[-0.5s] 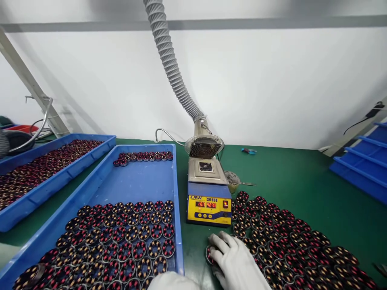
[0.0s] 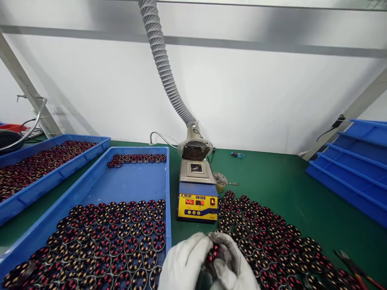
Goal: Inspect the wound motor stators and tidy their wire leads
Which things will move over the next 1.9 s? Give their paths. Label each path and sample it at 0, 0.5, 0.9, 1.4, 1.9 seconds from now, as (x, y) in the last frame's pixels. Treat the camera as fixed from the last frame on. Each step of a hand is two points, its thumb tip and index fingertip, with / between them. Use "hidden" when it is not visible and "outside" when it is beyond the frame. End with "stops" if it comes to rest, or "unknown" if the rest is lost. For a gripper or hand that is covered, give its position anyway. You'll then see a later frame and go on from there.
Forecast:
black motor stator with red windings: (212, 255) outside outside outside hidden
right hand: (215, 255)/(211, 236) (241, 266)/(233, 269) (230, 267)/(230, 274) outside/(216, 285) (249, 258)/(239, 241)

